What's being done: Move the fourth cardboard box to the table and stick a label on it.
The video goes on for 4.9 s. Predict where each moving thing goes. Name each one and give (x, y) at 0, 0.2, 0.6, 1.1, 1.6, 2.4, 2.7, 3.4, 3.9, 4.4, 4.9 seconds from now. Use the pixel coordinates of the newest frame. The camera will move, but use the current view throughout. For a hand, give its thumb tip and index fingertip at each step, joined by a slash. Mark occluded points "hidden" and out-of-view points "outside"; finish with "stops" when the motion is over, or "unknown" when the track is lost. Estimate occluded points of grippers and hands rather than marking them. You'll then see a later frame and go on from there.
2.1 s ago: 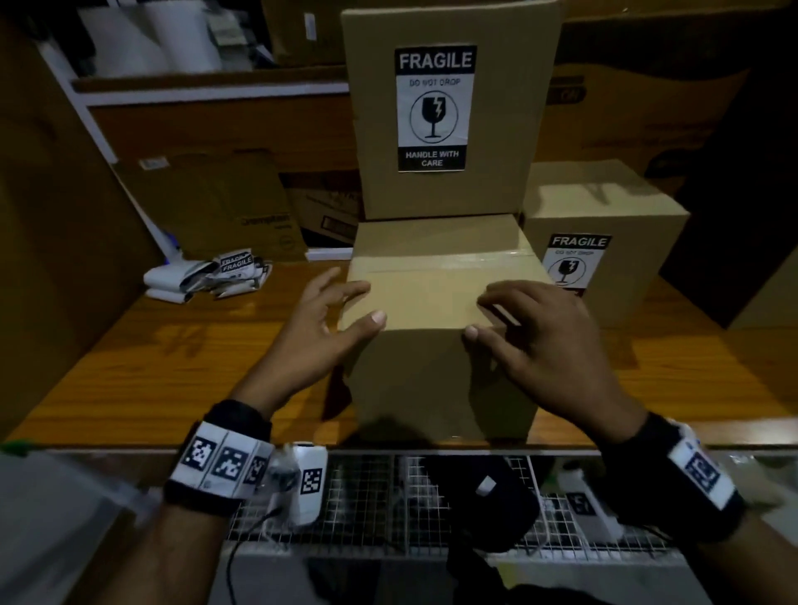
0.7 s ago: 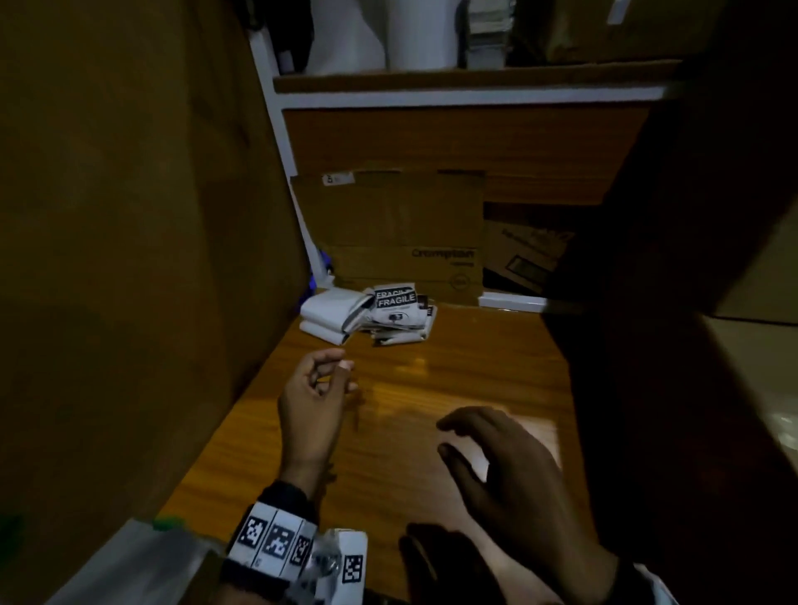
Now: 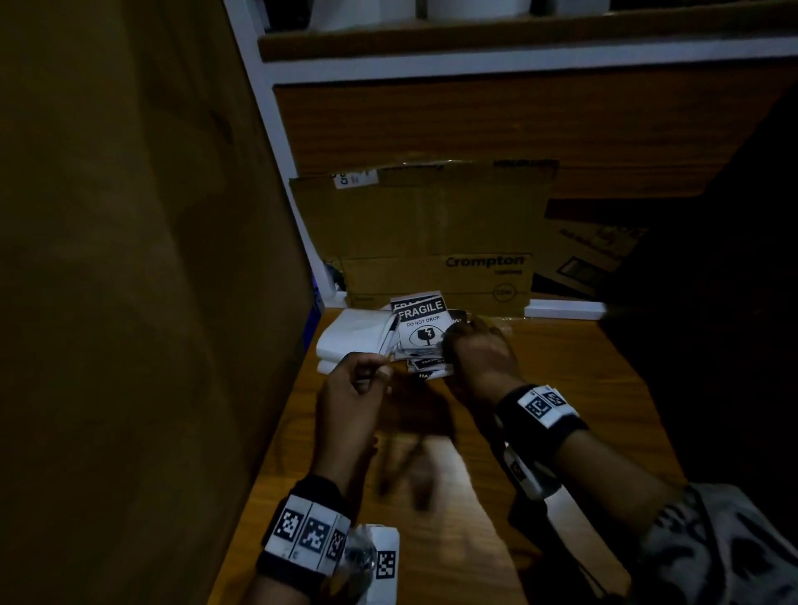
black and white FRAGILE label: (424, 327) (421, 323) (432, 328) (497, 351) outside hidden hidden hidden hidden hidden hidden
left hand: (385, 370)/(387, 359) (392, 365)/(396, 356) (393, 363)/(397, 355) (457, 322)/(422, 293) outside unknown
right hand: (451, 365)/(442, 347) (445, 366)/(428, 329) (466, 340)/(456, 329) (573, 442)/(552, 411) outside unknown

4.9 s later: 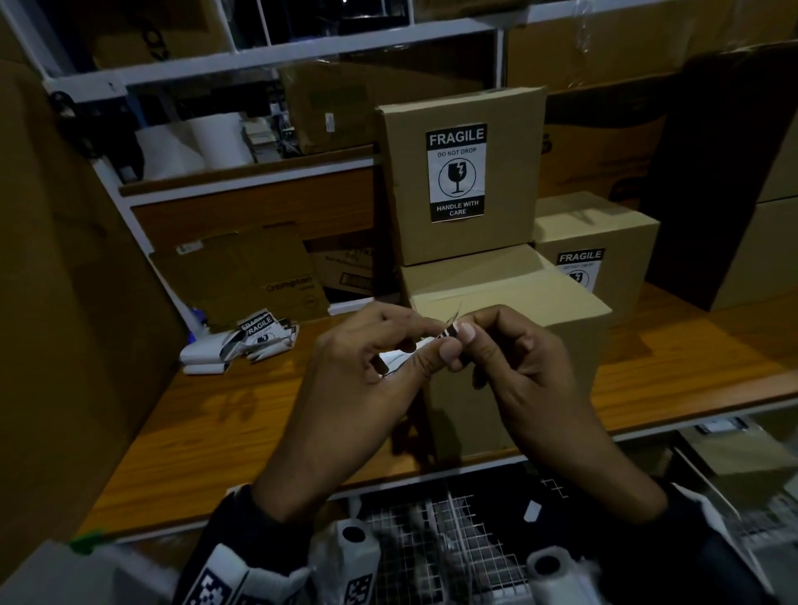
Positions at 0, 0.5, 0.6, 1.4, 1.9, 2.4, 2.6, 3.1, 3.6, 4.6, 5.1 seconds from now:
black and white FRAGILE label: (405, 355) (442, 319) (443, 317) (389, 371) (396, 398) (382, 412) (355, 427) (333, 406) (324, 372) (348, 373) (345, 369)
left hand: (449, 347)/(451, 332) (421, 352)/(423, 325) (418, 346)/(424, 324) (389, 330)/(395, 327) (372, 357)/(377, 302) (362, 375)/(366, 359) (332, 380)/(338, 368) (312, 388)/(322, 373) (298, 374)/(292, 323) (325, 345)/(331, 353) (325, 339)/(332, 340)
right hand: (465, 333)/(450, 348) (445, 335)/(430, 345) (441, 333)/(427, 341) (437, 316)/(422, 352) (434, 325)/(432, 350) (401, 340)/(408, 366) (399, 329)/(407, 357) (349, 342)/(343, 343) (386, 332)/(376, 345) (370, 338)/(372, 356) (374, 325)/(357, 333)

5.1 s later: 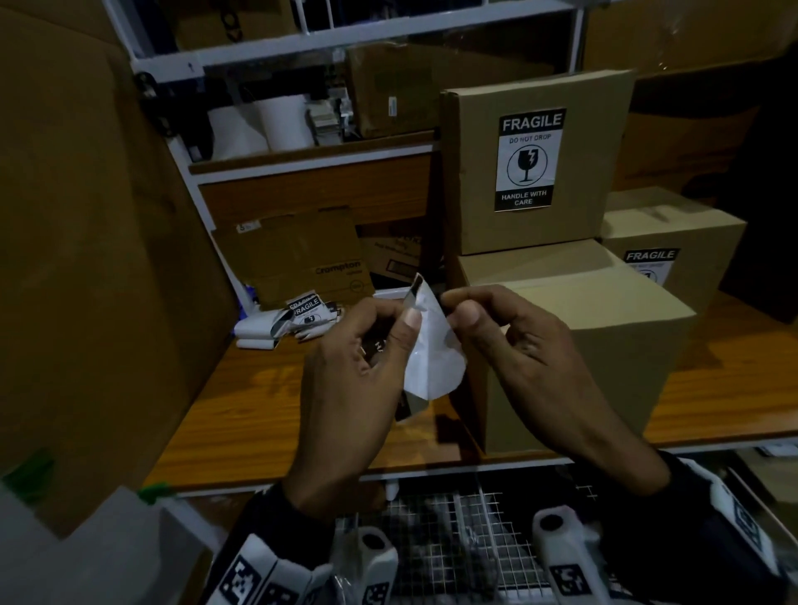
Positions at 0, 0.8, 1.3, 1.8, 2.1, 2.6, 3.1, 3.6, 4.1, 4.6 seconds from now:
black and white FRAGILE label: (430, 349) (434, 365) (439, 352) (437, 336) (435, 343) (419, 349) (350, 325) (293, 317) (291, 383) (239, 372)
narrow white backing paper strip: hidden hidden (443, 330) (439, 302) (437, 290) (427, 307) (462, 303) (467, 302) (316, 261) (256, 293)
left hand: (412, 318)/(416, 321) (425, 310)/(415, 302) (407, 308)/(417, 314) (409, 303)/(438, 312) (419, 299)/(430, 306) (396, 296)/(398, 334) (290, 291)/(308, 301) (235, 285)/(267, 292) (244, 338)/(281, 324) (209, 337)/(224, 329)
right hand: (466, 307)/(444, 315) (450, 314)/(445, 319) (461, 311)/(458, 331) (444, 312)/(448, 314) (436, 305)/(442, 315) (441, 300)/(442, 319) (510, 268)/(503, 285) (493, 282)/(495, 281) (301, 360)/(315, 274) (233, 412)/(262, 300)

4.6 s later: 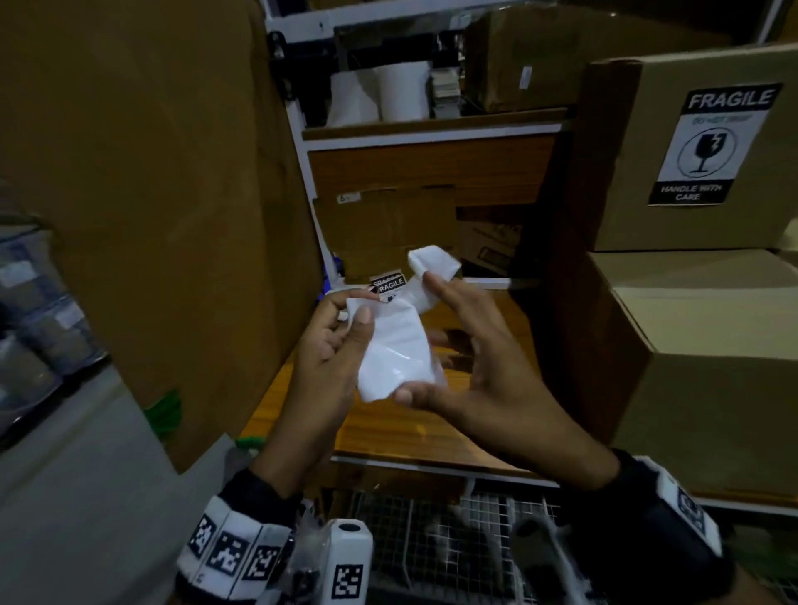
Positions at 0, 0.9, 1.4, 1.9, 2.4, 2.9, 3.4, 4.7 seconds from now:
black and white FRAGILE label: (397, 352) (454, 305) (430, 278) (409, 295) (442, 291) (423, 329) (379, 338) (319, 559)
narrow white backing paper strip: (429, 269) (466, 256) (457, 236) (445, 211) (457, 223) (399, 286) (312, 280) hidden
left hand: (366, 309)/(380, 303) (435, 278)/(416, 266) (383, 281)/(370, 265) (356, 273)/(360, 260) (362, 221)/(363, 225) (393, 278)/(398, 252) (295, 272)/(310, 269) (239, 508)/(213, 506)
right hand: (398, 395)/(427, 277) (462, 282)/(427, 285) (504, 243)/(468, 253) (465, 313)/(456, 227) (456, 284)/(459, 223) (434, 318)/(420, 288) (414, 341)/(400, 341) (343, 549)/(326, 528)

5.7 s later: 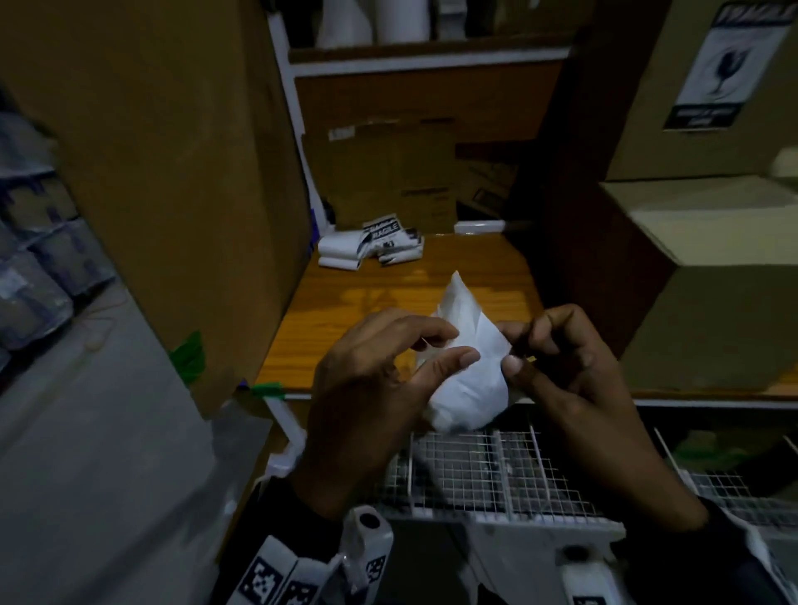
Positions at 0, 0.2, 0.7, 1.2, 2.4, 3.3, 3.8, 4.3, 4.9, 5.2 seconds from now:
black and white FRAGILE label: (469, 368) (498, 344) (490, 269) (449, 270) (503, 236) (408, 308) hidden hidden (734, 565) outside
white backing paper piece: hidden hidden (450, 210) (437, 215) (383, 217) (276, 387) hidden hidden hidden hidden
left hand: (468, 353)/(453, 340) (499, 323)/(485, 315) (459, 254)/(457, 260) (418, 209)/(422, 216) (339, 213)/(347, 225) (256, 340)/(275, 338) unknown
right hand: (511, 363)/(536, 361) (535, 342)/(559, 351) (529, 283)/(524, 281) (490, 269)/(462, 239) (577, 238)/(592, 239) (464, 318)/(448, 313) unknown

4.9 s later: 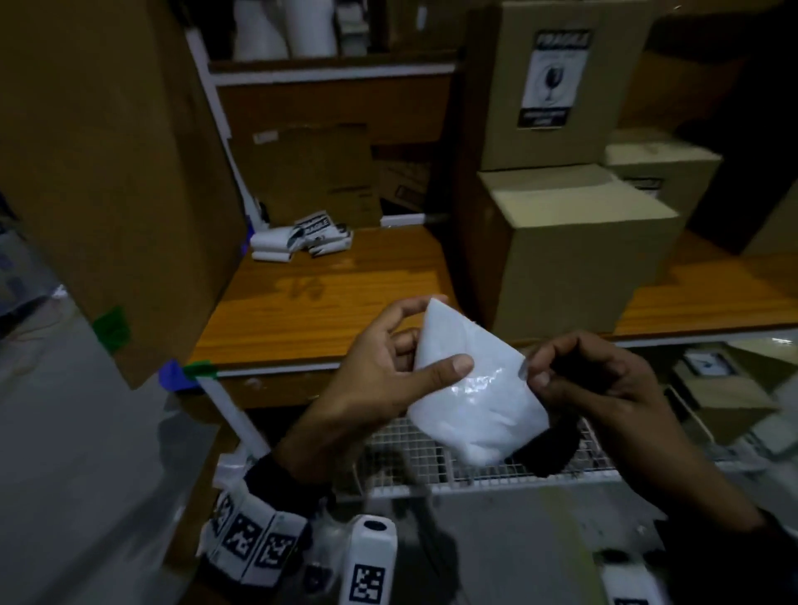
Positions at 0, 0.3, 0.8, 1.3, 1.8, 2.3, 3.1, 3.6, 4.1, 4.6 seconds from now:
black and white FRAGILE label: (471, 387) (576, 355) (605, 262) (623, 226) (649, 247) (609, 310) (586, 283) (582, 282) (573, 282) (570, 279)
left hand: (459, 366)/(442, 305) (549, 323)/(525, 269) (531, 253)/(535, 253) (539, 222)/(546, 242) (617, 204)/(611, 191) (568, 271)/(563, 275) (555, 249)/(550, 249) (554, 247)/(551, 244) (548, 250)/(546, 246) (547, 248)/(544, 244)
right hand: (533, 385)/(528, 386) (658, 350)/(636, 344) (715, 270)/(680, 233) (687, 182)/(688, 192) (664, 194)/(661, 182) (626, 272)/(627, 271) (610, 247)/(613, 249) (603, 249)/(613, 249) (594, 255)/(603, 255) (591, 250)/(600, 251)

